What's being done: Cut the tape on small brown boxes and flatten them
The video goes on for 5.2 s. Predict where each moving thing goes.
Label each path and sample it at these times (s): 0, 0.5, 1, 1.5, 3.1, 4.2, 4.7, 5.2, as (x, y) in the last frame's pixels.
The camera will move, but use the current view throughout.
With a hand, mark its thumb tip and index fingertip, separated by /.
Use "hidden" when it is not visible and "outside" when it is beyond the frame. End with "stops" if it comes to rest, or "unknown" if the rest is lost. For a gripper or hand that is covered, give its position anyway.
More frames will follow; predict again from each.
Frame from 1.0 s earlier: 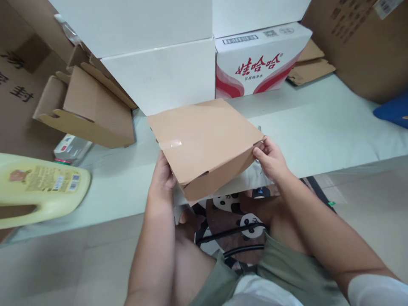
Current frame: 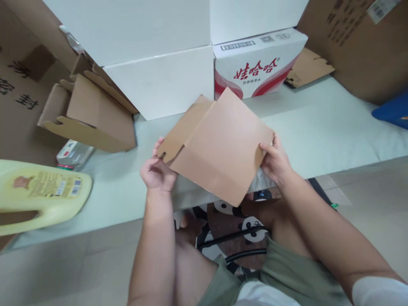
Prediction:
small brown cardboard box: (215, 146) (225, 152) (213, 178) (197, 179) (388, 121) (304, 67) stops
small brown cardboard box: (91, 117) (91, 117) (91, 117) (91, 117) (91, 117) (91, 117) (91, 126) hidden
white utility knife: (264, 136) (264, 136) (264, 136) (264, 136) (264, 136) (195, 140) outside hidden
left hand: (156, 150)/(163, 141) (188, 156)/(185, 143) (168, 151)/(176, 152) unknown
right hand: (257, 144)/(266, 132) (270, 143)/(261, 124) (246, 169)/(239, 134) (241, 164)/(238, 138) (397, 161)/(406, 171) (211, 153)/(209, 136) (69, 130)/(65, 131) unknown

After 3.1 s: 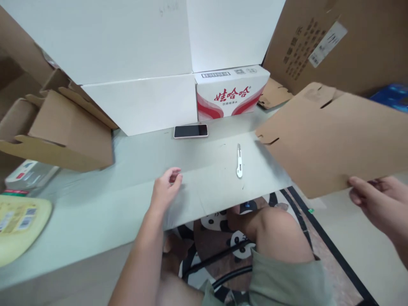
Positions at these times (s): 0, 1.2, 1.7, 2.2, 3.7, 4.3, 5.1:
small brown cardboard box: (335, 140) (273, 94) stops
small brown cardboard box: (61, 134) (61, 134) (62, 145) hidden (199, 169) (190, 149) (196, 169)
white utility knife: (239, 162) (171, 162) outside hidden (232, 179) (212, 186) (249, 177)
left hand: (182, 174)/(181, 171) (154, 183)/(160, 188) (106, 189)/(119, 198) (27, 226)/(24, 212) (149, 177)/(157, 169) (166, 171)/(176, 169) (185, 182)/(198, 173)
right hand: (344, 172)/(352, 181) (195, 170)/(193, 153) (33, 152)/(27, 154) unknown

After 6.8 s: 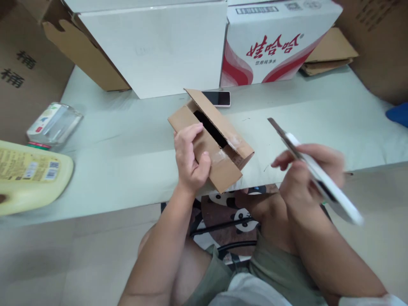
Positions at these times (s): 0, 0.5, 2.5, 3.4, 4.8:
small brown cardboard box: (212, 140) (198, 139) (203, 148) outside (327, 49)
small brown cardboard box: (87, 53) (87, 53) (87, 53) (87, 53) outside
white utility knife: (316, 172) (239, 129) (239, 129) (239, 129) outside
left hand: (207, 153)/(205, 128) (189, 151)/(186, 133) unknown
right hand: (292, 165)/(293, 151) (245, 150)/(242, 140) (257, 144)/(255, 142) outside (19, 101)/(15, 88)

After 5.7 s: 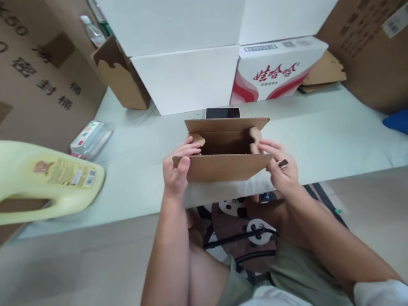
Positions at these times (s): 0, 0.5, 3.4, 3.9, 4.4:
small brown cardboard box: (224, 153) (240, 143) (315, 136) (289, 145) (281, 144)
white utility knife: (281, 163) (287, 156) (297, 149) (300, 149) (301, 149)
left hand: (187, 152)/(196, 155) (198, 148)/(197, 140) unknown

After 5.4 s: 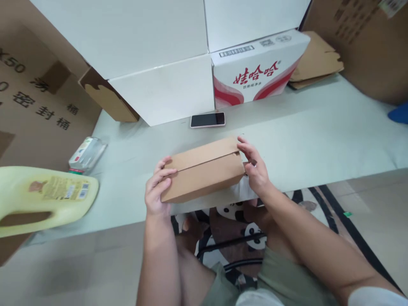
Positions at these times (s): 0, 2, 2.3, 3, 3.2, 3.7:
small brown cardboard box: (203, 170) (204, 164) (204, 160) (205, 158) (203, 157) (204, 140)
left hand: (170, 178)/(173, 173) (178, 171)/(179, 167) (177, 166)/(181, 162) (179, 165)/(181, 163) (171, 164)/(173, 162) (174, 159)/(181, 156)

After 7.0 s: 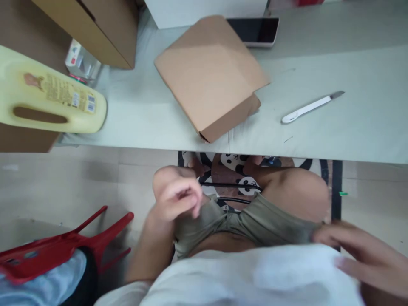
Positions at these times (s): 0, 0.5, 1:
small brown cardboard box: (212, 78) (202, 81) (204, 58)
left hand: (191, 196)/(187, 197) (161, 91)/(165, 90) (147, 95)/(161, 67)

